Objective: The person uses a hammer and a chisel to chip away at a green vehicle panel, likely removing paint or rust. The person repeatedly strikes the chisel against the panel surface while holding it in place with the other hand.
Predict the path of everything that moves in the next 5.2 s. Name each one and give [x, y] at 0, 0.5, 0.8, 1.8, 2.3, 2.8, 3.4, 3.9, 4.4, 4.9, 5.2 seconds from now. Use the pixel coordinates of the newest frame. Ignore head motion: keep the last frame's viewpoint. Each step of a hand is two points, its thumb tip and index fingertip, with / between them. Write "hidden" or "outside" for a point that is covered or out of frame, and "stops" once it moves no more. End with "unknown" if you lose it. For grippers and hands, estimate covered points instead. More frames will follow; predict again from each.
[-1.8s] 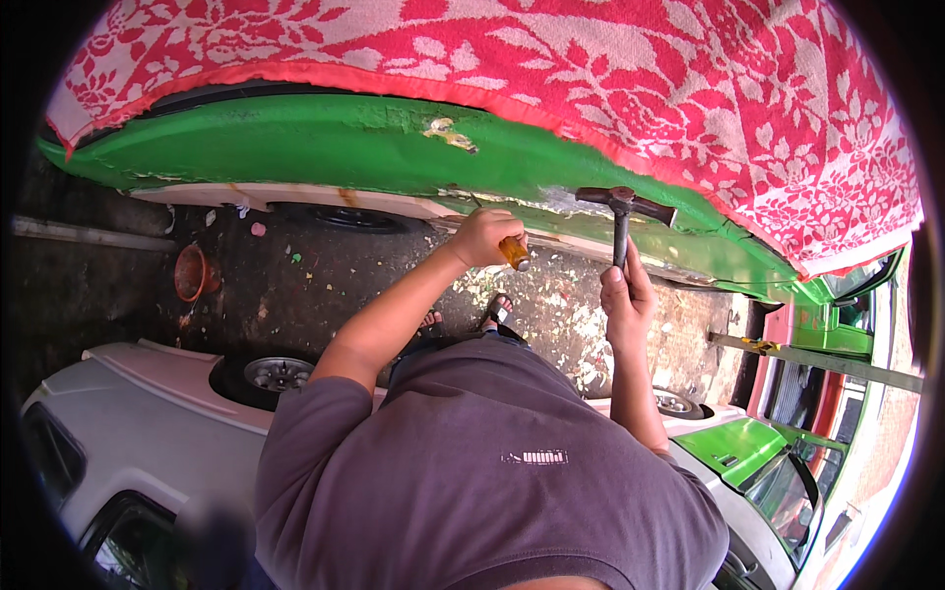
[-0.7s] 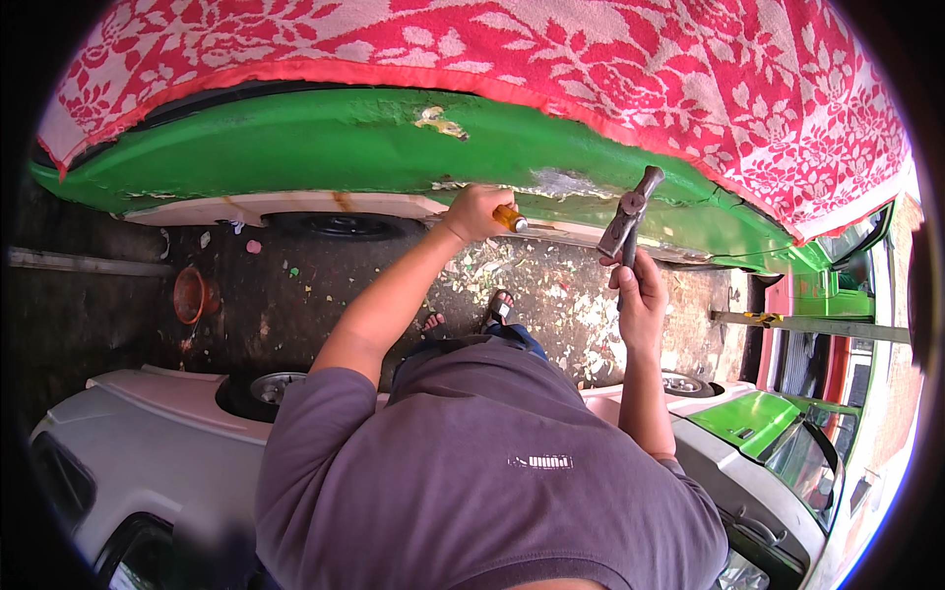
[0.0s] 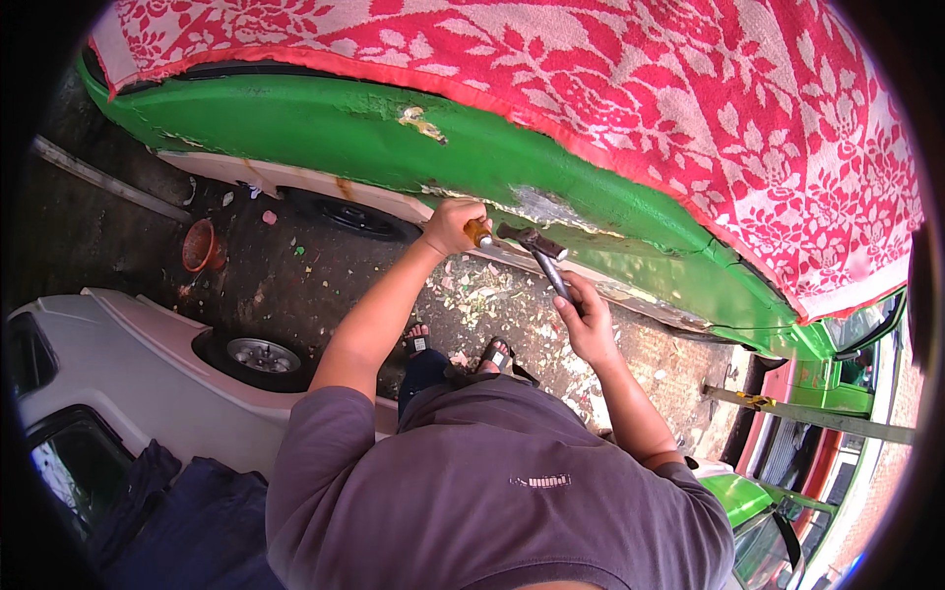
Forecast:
metal hammer: [546, 263] [553, 275] [563, 284] [580, 263] [591, 244] [586, 250] [598, 259] [593, 257] [588, 250] [594, 256] [594, 258]
chisel with amber handle: [474, 230] [480, 232] [483, 230] [508, 208] [507, 203] [507, 220] [509, 218] [511, 218] [519, 208] [521, 227] [518, 228]
left hand: [489, 222]/[474, 221] [493, 221]/[480, 221] [495, 222]/[481, 221] [513, 205]/[504, 201] [511, 203]/[503, 197] [511, 217]/[502, 213] [515, 216]/[507, 211] [517, 215]/[510, 211] [522, 209]/[511, 204] [522, 230]/[514, 220] [517, 239]/[510, 226]
right hand: [555, 299]/[560, 275] [564, 302]/[566, 274] [561, 318]/[569, 289] [576, 304]/[584, 276] [582, 280]/[590, 252] [583, 291]/[591, 263] [588, 300]/[601, 271] [582, 299]/[588, 274] [582, 292]/[591, 266] [588, 295]/[595, 269] [590, 296]/[596, 271]

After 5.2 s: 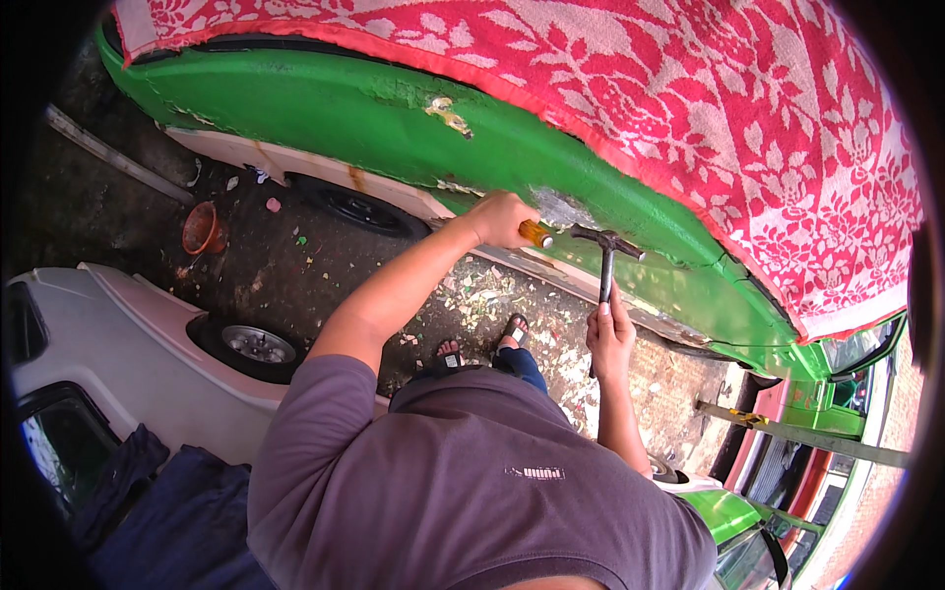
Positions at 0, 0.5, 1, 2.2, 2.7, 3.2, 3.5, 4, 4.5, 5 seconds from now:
metal hammer: [607, 265] [610, 273] [604, 276] [613, 270] [614, 271] [592, 257] [605, 258] [586, 248] [627, 249] [628, 257]
chisel with amber handle: [532, 232] [540, 236] [542, 236] [540, 238] [536, 229] [536, 217] [536, 228] [514, 207] [537, 243] [545, 232]
left hand: [529, 242]/[523, 229] [538, 242]/[531, 227] [539, 240]/[533, 227] [541, 241]/[533, 228] [537, 232]/[529, 220] [542, 220]/[528, 209] [540, 229]/[527, 219] [519, 214]/[508, 203] [537, 242]/[529, 230] [552, 228]/[540, 224]
right hand: [601, 304]/[608, 279] [604, 313]/[611, 288] [600, 316]/[606, 292] [600, 310]/[614, 286] [606, 312]/[618, 287] [583, 298]/[597, 272] [595, 299]/[608, 274] [582, 291]/[594, 264] [615, 285]/[627, 262] [616, 296]/[628, 272]

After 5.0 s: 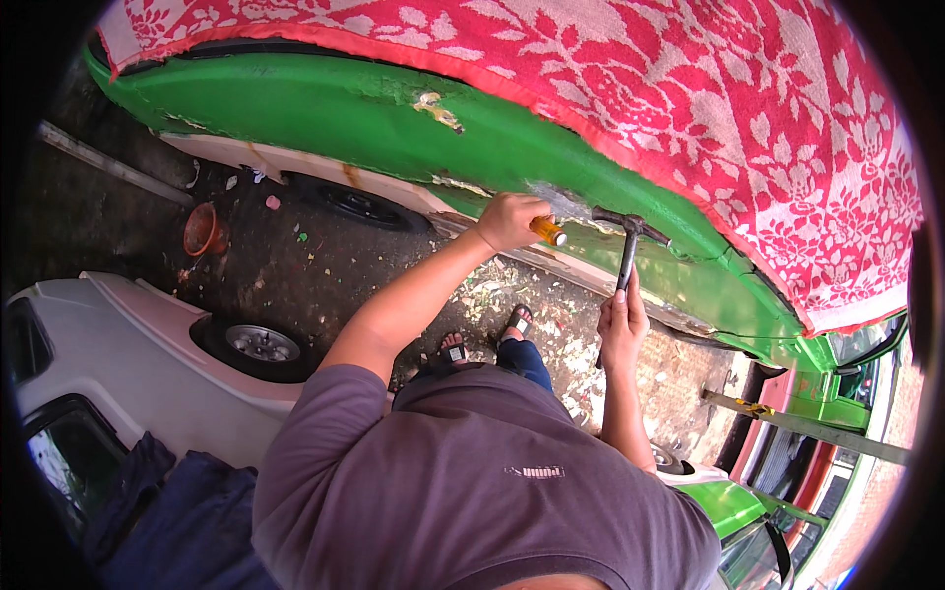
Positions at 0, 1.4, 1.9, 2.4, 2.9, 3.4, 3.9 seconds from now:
metal hammer: [629, 252] [583, 242] [638, 243] [582, 262] [546, 292] [549, 290] [563, 279]
chisel with amber handle: [543, 227] [510, 209] [512, 227] [489, 247] [493, 240] [498, 237] [503, 226]
left hand: [550, 222]/[538, 219] [530, 196]/[511, 200] [530, 217]/[512, 218] [506, 234]/[489, 236] [510, 226]/[494, 228] [515, 225]/[497, 228] [517, 217]/[503, 217]
right hand: [617, 293]/[630, 267] [585, 294]/[600, 259] [621, 289]/[642, 258] [582, 313]/[594, 279] [558, 327]/[561, 299] [559, 321]/[560, 297] [568, 314]/[572, 288]

